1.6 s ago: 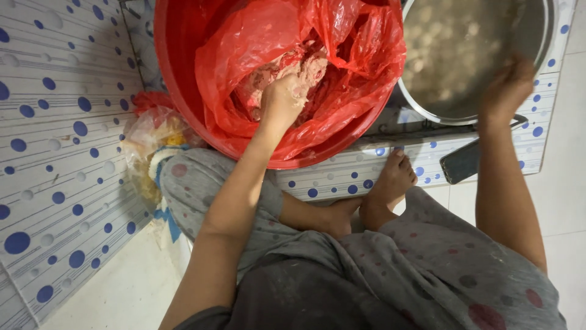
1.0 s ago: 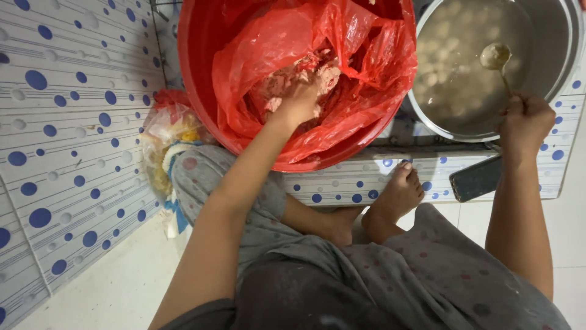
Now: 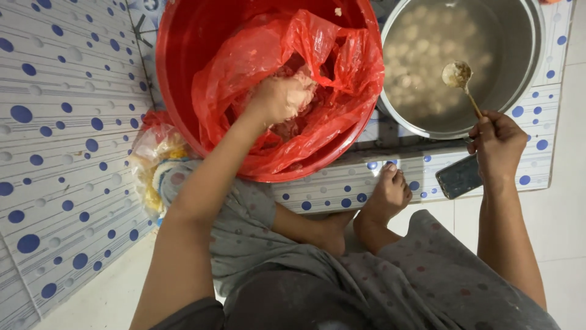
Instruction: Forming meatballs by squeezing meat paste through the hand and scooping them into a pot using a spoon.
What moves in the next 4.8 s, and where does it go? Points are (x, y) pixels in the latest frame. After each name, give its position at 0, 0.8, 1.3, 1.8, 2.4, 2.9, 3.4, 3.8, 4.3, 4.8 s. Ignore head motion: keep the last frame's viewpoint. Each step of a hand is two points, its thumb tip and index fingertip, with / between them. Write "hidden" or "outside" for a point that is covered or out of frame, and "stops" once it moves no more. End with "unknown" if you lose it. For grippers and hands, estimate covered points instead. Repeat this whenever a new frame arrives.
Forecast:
gold metal spoon: (464, 86) hidden hidden hidden (370, 99) (346, 84) (323, 91) (296, 102) (307, 121) (433, 91)
pink meat paste: (295, 93) (272, 105) (281, 104) (279, 105) (284, 106) (270, 114) (265, 108) (263, 114) (274, 108) (282, 102)
raw meatball: hidden hidden hidden hidden hidden hidden (274, 102) (272, 109) (292, 114) (419, 77)
left hand: (295, 107)/(305, 88) (270, 81)/(285, 78) (294, 95)/(276, 97) (294, 92)/(283, 82) (304, 90)/(298, 81) (282, 111)/(283, 107) (293, 105)/(287, 108) (296, 110)/(286, 106) (302, 118)/(302, 113) (302, 104)/(294, 109)
right hand: (483, 119)/(479, 116) (427, 189)/(409, 191) outside unknown

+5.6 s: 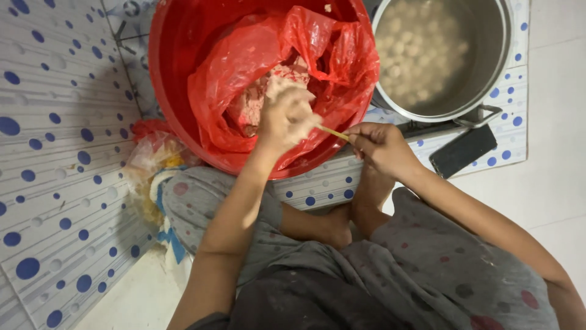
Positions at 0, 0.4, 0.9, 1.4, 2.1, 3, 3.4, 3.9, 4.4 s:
gold metal spoon: (330, 131) (324, 138) (331, 136) (338, 115) (342, 108) (311, 92) (313, 108) (420, 82) (351, 104)
pink meat paste: (284, 99) (278, 105) (280, 106) (281, 108) (266, 104) (276, 105) (272, 103) (277, 97) (288, 111)
raw meatball: hidden hidden hidden hidden hidden (289, 102) (294, 105) (406, 71) hidden
left hand: (312, 111)/(307, 99) (298, 102)/(287, 95) (290, 94)/(287, 92) (281, 86)/(280, 102) (305, 105)/(296, 94) (313, 106)/(304, 97) (306, 111)/(303, 105) (304, 101)/(293, 107) (293, 86)/(286, 89)
right hand: (352, 137)/(344, 139) (353, 149)/(346, 147) (357, 148)/(349, 146) (368, 136)/(360, 131) (378, 131)/(369, 126) (358, 130)/(348, 117) (346, 134)/(338, 129) (440, 106)/(434, 103) (390, 130)/(385, 126)

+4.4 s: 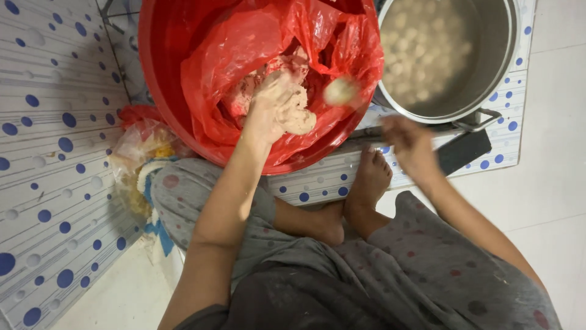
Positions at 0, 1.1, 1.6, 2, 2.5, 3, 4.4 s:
gold metal spoon: (353, 99) (381, 84) (384, 81) (381, 81) (357, 78) (315, 95) (339, 131)
pink meat paste: (288, 104) (262, 90) (270, 89) (272, 94) (276, 94) (272, 90) (296, 95)
raw meatball: hidden hidden (279, 88) (277, 97) (286, 93) (291, 91) hidden
left hand: (295, 77)/(287, 80) (272, 78)/(272, 89) (301, 95)/(287, 98) (303, 96)/(290, 103) (311, 98)/(306, 82) (305, 99)/(304, 101) (332, 108)/(329, 105)
right hand: (390, 128)/(386, 123) (415, 110)/(408, 110) (417, 109)/(410, 108) (414, 108)/(409, 107) (395, 117)/(389, 108) (350, 127)/(344, 122) (364, 135)/(356, 136)

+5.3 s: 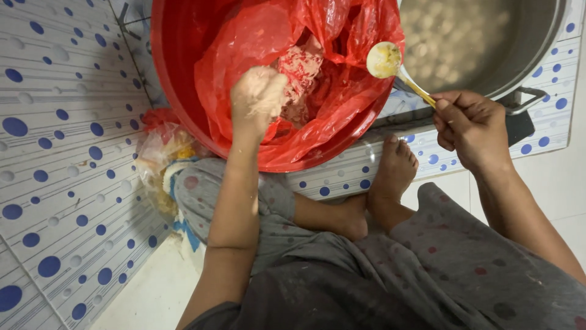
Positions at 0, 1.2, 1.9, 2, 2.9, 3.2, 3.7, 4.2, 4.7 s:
gold metal spoon: (399, 73) (368, 71) (327, 104) (332, 109) (349, 126) (343, 120) (309, 120) (382, 64) (386, 68)
pink meat paste: (271, 90) (280, 91) (283, 90) (285, 88) (298, 87) (303, 93) (288, 92) (284, 90) (280, 92)
left hand: (282, 82)/(279, 76) (321, 99)/(311, 84) (318, 104)/(315, 104) (318, 100)/(314, 99) (323, 103)/(326, 90) (326, 94)/(330, 94) (278, 68)/(291, 74) (318, 91)/(313, 87) (313, 95)/(314, 100)
right hand: (440, 102)/(430, 100) (413, 108)/(406, 99) (368, 123)/(360, 121) (378, 126)/(370, 122) (383, 139)/(376, 132) (370, 122)/(362, 123) (362, 141)/(344, 129) (419, 101)/(414, 94) (421, 103)/(415, 99)

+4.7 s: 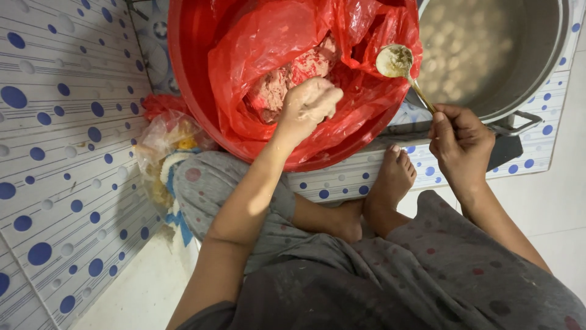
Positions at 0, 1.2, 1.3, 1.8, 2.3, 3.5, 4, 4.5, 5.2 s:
gold metal spoon: (407, 76) (393, 74) (380, 76) (345, 94) (442, 79) (511, 65) (517, 73) (524, 72) (522, 78)
pink meat paste: (300, 88) (296, 89) (298, 88) (297, 87) (304, 79) (299, 80) (292, 83) (290, 78) (299, 74)
raw meatball: hidden hidden hidden (316, 91) (425, 64) hidden hidden hidden hidden
left hand: (333, 94)/(334, 100) (335, 96)/(330, 97) (342, 98)/(333, 83) (337, 106)/(331, 98) (326, 92)/(312, 102) (312, 74)/(323, 61) (288, 57)/(288, 55) (324, 78)/(305, 84) (341, 105)/(346, 102)
right hand: (439, 113)/(433, 109) (428, 113)/(423, 104) (420, 117)/(414, 105) (380, 126)/(373, 118) (463, 117)/(461, 111) (532, 99)/(525, 92) (537, 111)/(529, 104) (543, 111)/(536, 104) (541, 117)/(534, 112)

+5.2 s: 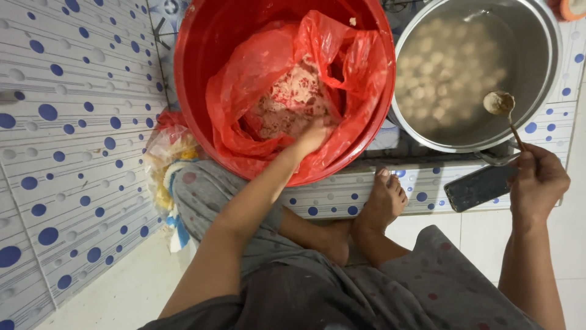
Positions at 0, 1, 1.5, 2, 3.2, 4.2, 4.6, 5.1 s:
gold metal spoon: (507, 113) (416, 163) (291, 186) (256, 188) (306, 165) (318, 108) (304, 125) (302, 140)
pink meat paste: (291, 101) (304, 142) (284, 133) (269, 139) (273, 145) (283, 103) (282, 116) (282, 114)
left hand: (329, 130)/(335, 128) (300, 88)/(295, 131) (260, 104)/(267, 120) (231, 119)/(239, 122) (224, 125)/(276, 119) (294, 138)/(292, 107) (299, 155)/(310, 132) (290, 152)/(305, 141)
right hand: (528, 152)/(522, 147) (474, 209)/(463, 190) (304, 212)/(296, 200) (267, 217)/(265, 204) (326, 194)/(320, 184) (342, 135)/(337, 129) (336, 147)/(333, 144) (334, 158)/(331, 155)

